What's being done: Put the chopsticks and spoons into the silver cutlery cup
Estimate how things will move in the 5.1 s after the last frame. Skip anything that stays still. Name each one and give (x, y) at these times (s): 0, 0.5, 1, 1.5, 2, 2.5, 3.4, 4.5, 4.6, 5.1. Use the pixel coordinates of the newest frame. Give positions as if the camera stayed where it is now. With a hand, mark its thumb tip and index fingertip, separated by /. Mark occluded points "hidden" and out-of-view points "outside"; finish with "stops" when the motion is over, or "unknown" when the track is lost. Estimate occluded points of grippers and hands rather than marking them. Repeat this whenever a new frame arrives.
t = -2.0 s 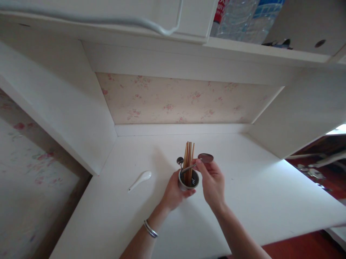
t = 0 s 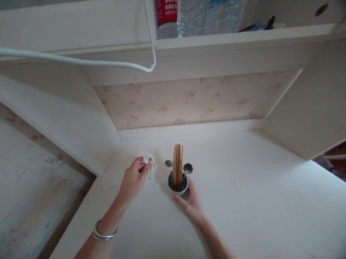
silver perforated cutlery cup: (178, 186) (181, 186) (204, 172) (224, 159) (230, 159) stops
small round metal spoon: (170, 168) (169, 164) (197, 151) (221, 140) (229, 141) stops
large oval metal spoon: (187, 170) (187, 169) (215, 158) (239, 148) (243, 149) stops
white ceramic spoon: (149, 163) (179, 176) (204, 162) (222, 152) (233, 153) stops
bunch of wooden chopsticks: (178, 165) (178, 158) (207, 148) (232, 139) (239, 138) stops
left hand: (150, 164)/(149, 161) (178, 171)/(179, 173) (166, 179)/(165, 173) (167, 187)/(167, 185) (166, 186)/(167, 184) (166, 186)/(167, 185) (180, 181)/(180, 191) (177, 182)/(181, 190) stops

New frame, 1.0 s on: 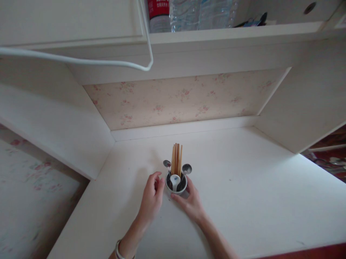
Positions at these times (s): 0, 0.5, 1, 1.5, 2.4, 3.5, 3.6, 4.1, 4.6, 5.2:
silver perforated cutlery cup: (201, 170) (220, 157) (226, 156) stops
small round metal spoon: (194, 150) (217, 138) (224, 138) stops
large oval metal spoon: (211, 156) (234, 145) (238, 146) stops
white ceramic spoon: (201, 161) (218, 150) (228, 150) stops
bunch of wooden chopsticks: (203, 146) (227, 137) (234, 135) stops
left hand: (163, 179)/(162, 174) (164, 188)/(164, 185) (164, 187)/(164, 184) (164, 187)/(165, 185) (178, 181)/(177, 191) (174, 182)/(178, 189) (174, 183)/(178, 190) (174, 183)/(179, 189) (173, 183)/(179, 189) (176, 184)/(172, 194)

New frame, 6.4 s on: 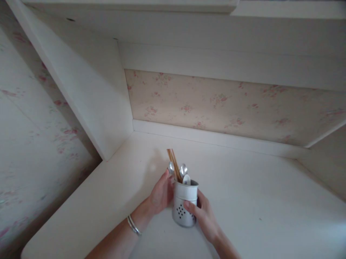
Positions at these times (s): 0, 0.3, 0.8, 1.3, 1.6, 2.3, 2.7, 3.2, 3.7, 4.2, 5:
silver perforated cutlery cup: (185, 204) (183, 209) (178, 222) (179, 208) (180, 210) (179, 211) (193, 179) (170, 149) (170, 145) (169, 142) (169, 142)
small round metal spoon: (172, 170) (168, 174) hidden hidden hidden (155, 147) stops
large oval metal spoon: (183, 171) (172, 175) hidden hidden hidden (148, 148) stops
white ceramic spoon: (187, 180) (176, 179) (158, 173) hidden hidden hidden hidden (144, 143) stops
bunch of wooden chopsticks: (175, 165) (164, 173) (153, 178) (137, 149) (150, 140) (147, 154) (152, 152) (146, 155) stops
left hand: (169, 170)/(178, 166) (166, 167)/(173, 167) (157, 159)/(158, 161) (149, 141)/(145, 139) (157, 144)/(153, 139) (148, 135)/(145, 138) (149, 151)/(148, 148) (172, 186)/(173, 186) (169, 186)/(172, 186) (172, 186)/(173, 187) (170, 194)/(175, 194)
right hand: (185, 201)/(184, 192) (191, 193)/(174, 201) (187, 202)/(165, 225) (190, 195)/(172, 209) (189, 198)/(171, 214) (188, 205)/(176, 198) (192, 184)/(195, 173) (166, 153)/(173, 144) unknown

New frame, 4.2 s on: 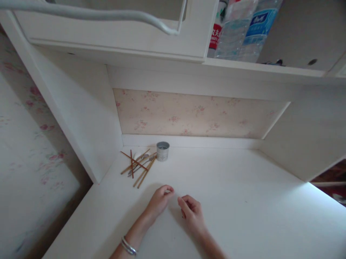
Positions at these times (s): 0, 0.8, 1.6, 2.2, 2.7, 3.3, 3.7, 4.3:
small round metal spoon: (150, 158) (150, 158) (150, 158) (150, 158) (150, 158) (149, 165) (149, 171) (146, 176)
large oval metal spoon: (141, 161) (141, 161) (141, 161) (141, 161) (141, 161) (145, 158) (140, 175) (132, 188)
white ceramic spoon: (137, 156) (137, 156) (137, 156) (137, 156) (137, 156) hidden hidden (122, 188)
bunch of wooden chopsticks: (141, 168) (141, 168) (141, 168) (141, 168) (141, 168) (143, 168) (137, 185) (128, 201)
brown wooden chopstick: (135, 160) (135, 160) (135, 160) (135, 160) (135, 160) (132, 158) (118, 178) (111, 194)
brown wooden chopstick: (132, 164) (132, 164) (132, 164) (132, 164) (132, 164) (132, 159) (120, 179) (109, 196)
left hand: (174, 192)/(175, 192) (174, 200)/(177, 198) (175, 200)/(178, 199) (176, 200)/(178, 200) (165, 180)/(167, 178) (153, 164)/(150, 156) (145, 185)/(143, 173) (138, 204)/(136, 187)
right hand: (178, 197)/(178, 208) (171, 205)/(172, 216) (172, 212)/(172, 221) (172, 212)/(172, 220) (169, 208)/(169, 218) (170, 203)/(170, 213) (169, 206)/(170, 215) (168, 208)/(169, 217)

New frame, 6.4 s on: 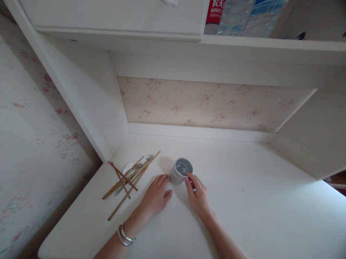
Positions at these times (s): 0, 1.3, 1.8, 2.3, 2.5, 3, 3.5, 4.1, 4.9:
brown wooden chopstick: (124, 176) (124, 178) (120, 181) (125, 173) (125, 172) (127, 171) (164, 139) (181, 153) (181, 153)
left hand: (170, 191)/(172, 180) (123, 168)/(119, 176) (122, 169)/(117, 177) (127, 162)/(125, 171) (128, 160)/(126, 168) (130, 159)/(128, 165) (166, 130)/(162, 139) (186, 151)/(182, 157) (187, 186)/(181, 161)
right hand: (187, 180)/(184, 174) (183, 184)/(189, 171) (183, 185)/(189, 172) (182, 185)/(189, 172) (183, 185)/(189, 173) (183, 185)/(189, 172) (184, 184)/(189, 172) (185, 184)/(189, 171) (191, 184)/(200, 170)

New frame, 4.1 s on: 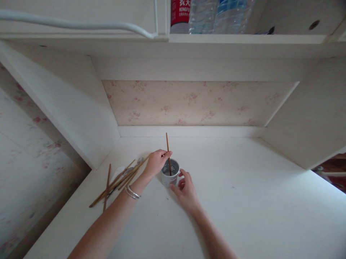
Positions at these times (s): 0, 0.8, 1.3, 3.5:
brown wooden chopstick: (107, 188) (107, 188) (107, 188) (173, 154)
left hand: (172, 152)/(170, 158) (173, 186)/(168, 162) unknown
right hand: (174, 185)/(177, 171) (178, 185)/(188, 169) (123, 189)/(121, 186) (172, 161)/(172, 158)

